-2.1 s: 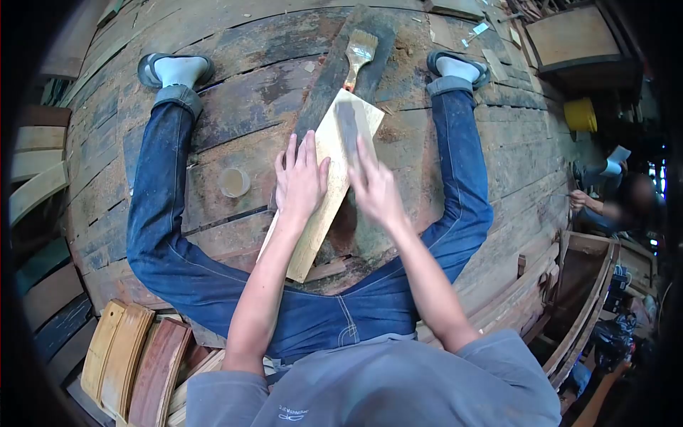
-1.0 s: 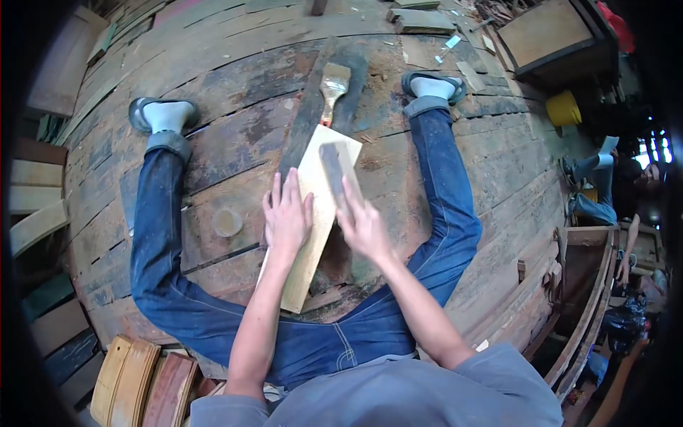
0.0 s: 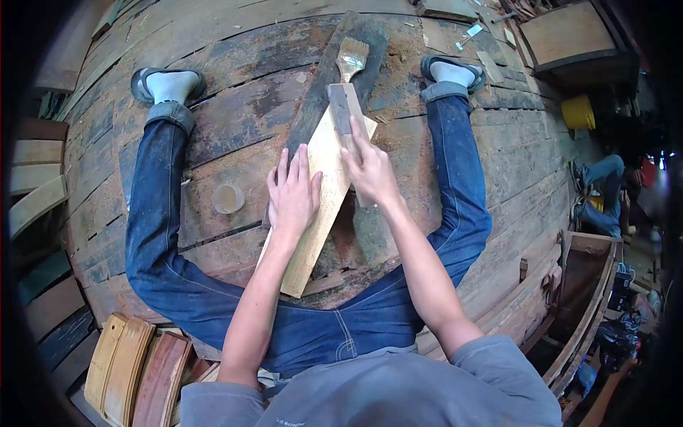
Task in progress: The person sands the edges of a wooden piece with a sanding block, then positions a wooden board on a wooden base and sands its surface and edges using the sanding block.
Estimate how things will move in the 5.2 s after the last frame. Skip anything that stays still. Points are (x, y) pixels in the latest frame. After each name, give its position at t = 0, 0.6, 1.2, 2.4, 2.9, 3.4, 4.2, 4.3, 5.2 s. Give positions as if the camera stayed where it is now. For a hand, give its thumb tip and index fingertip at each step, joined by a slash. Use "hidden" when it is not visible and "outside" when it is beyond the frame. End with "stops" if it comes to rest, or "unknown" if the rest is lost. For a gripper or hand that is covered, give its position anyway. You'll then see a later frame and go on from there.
pale wooden board: (316, 196) (313, 201) (314, 199) (317, 197) (316, 197) (322, 196) (332, 195) stops
long wooden sanding block with grey sandpaper: (352, 137) (360, 137) (371, 136) (373, 147) (372, 162) (369, 181) (405, 160) stops
right hand: (344, 152)/(355, 117) (352, 150)/(361, 117) (361, 148)/(376, 115) (362, 155)/(381, 126) (358, 170)/(379, 140) (355, 195)/(377, 164) (405, 158)/(415, 149) stops

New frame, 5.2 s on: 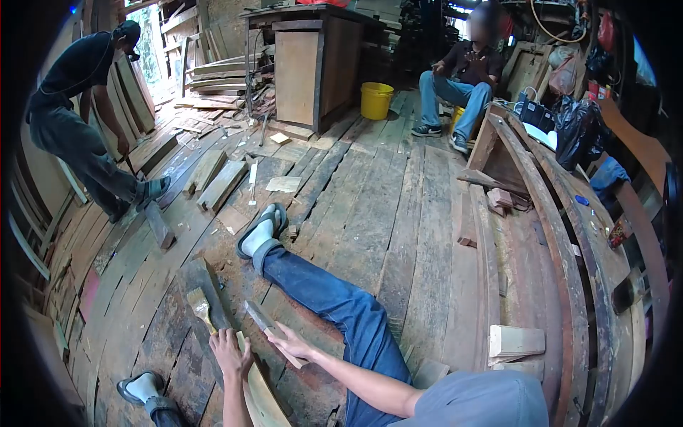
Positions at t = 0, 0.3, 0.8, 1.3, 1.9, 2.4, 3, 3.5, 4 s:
left hand: (247, 341)/(235, 334) (246, 340)/(233, 334) (250, 354)/(211, 338) (251, 355)/(207, 337) (251, 355)/(211, 337) (251, 354)/(214, 336) (251, 354)/(219, 334) (249, 344)/(226, 332) (247, 339)/(233, 333)

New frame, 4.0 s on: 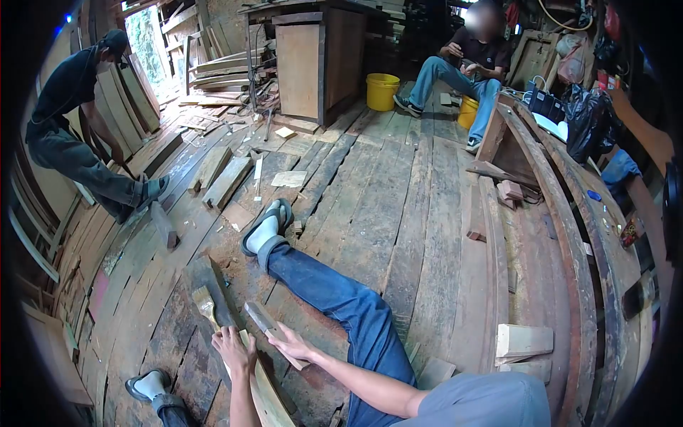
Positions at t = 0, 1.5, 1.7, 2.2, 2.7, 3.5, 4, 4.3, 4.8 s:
left hand: (251, 338)/(237, 332) (250, 337)/(238, 332) (250, 337)/(238, 333) (250, 337)/(236, 332) (251, 338)/(238, 333) (249, 338)/(236, 332) (250, 338)/(237, 333) (250, 337)/(237, 333) (249, 341)/(217, 328)

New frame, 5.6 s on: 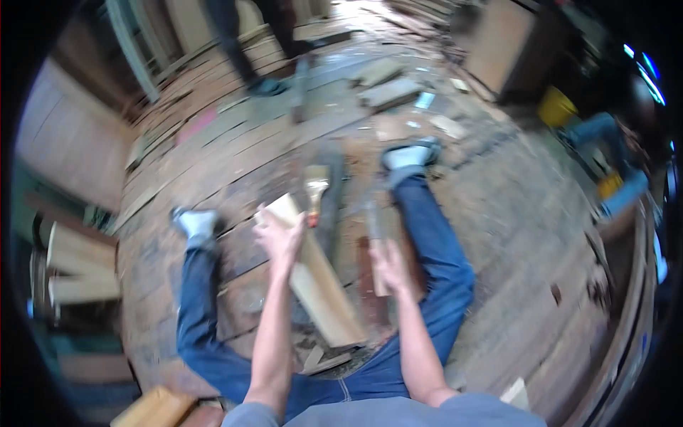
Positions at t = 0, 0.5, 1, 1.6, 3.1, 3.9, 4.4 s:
pale wooden board: (312, 275) (306, 252) (326, 277) (328, 299) (314, 293) (313, 285) (310, 284)
long wooden sanding block with grey sandpaper: (379, 243) (413, 239) (406, 240) (376, 231) (352, 220) (345, 258) (339, 236)
left hand: (304, 215)/(256, 208) (255, 224)/(225, 243) (252, 295)/(255, 293) (285, 339)/(309, 340) (331, 341)/(289, 305) (321, 323)/(289, 289) (320, 323)/(291, 285)
right hand: (371, 249)/(388, 240) (408, 239)/(414, 229) (401, 240)/(408, 231) (366, 242)/(392, 225) (340, 225)/(358, 210) (342, 274)/(358, 246) (337, 250)/(342, 220)

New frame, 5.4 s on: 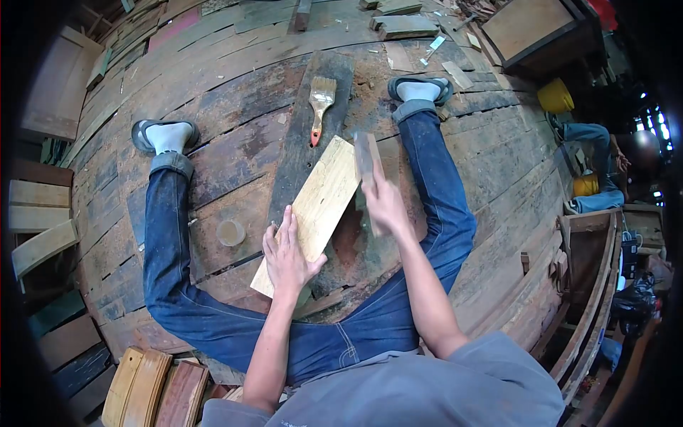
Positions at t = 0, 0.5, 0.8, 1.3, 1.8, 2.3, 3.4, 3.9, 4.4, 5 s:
long wooden sanding block with grey sandpaper: (372, 179) (374, 182) (376, 179) (376, 166) (382, 164) (384, 159) (394, 164) (388, 164) (383, 208) (357, 213)
left hand: (319, 260)/(291, 214) (321, 259)/(292, 215) (325, 256)/(292, 212) (335, 234)/(303, 182) (333, 230)/(300, 178) (335, 230)/(301, 179) (335, 229)/(301, 178) (337, 231)/(302, 179) (338, 225)/(303, 179) (327, 208)/(303, 179)
right hand: (364, 185)/(378, 157) (365, 185)/(377, 160) (368, 178)/(379, 153) (368, 167)/(380, 132) (382, 173)/(378, 151) (389, 168)/(379, 154) (398, 168)/(386, 158) (392, 173)/(383, 157) (379, 199)/(388, 188) (357, 201)/(373, 192)

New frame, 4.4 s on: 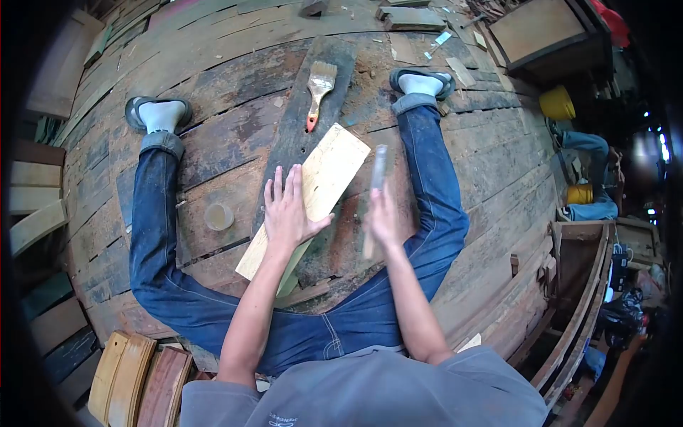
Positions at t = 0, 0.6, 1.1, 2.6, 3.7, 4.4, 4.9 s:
long wooden sanding block with grey sandpaper: (376, 200) (349, 203) (347, 199) (342, 205) (340, 208) (337, 212) (329, 230)
left hand: (329, 214)/(296, 164) (319, 196)/(296, 165) stops
right hand: (373, 190)/(382, 179) (350, 190)/(367, 183) (346, 185)/(368, 176) (353, 175)/(376, 167) (342, 182)/(369, 173) (339, 183)/(372, 173) (335, 202)/(367, 188)

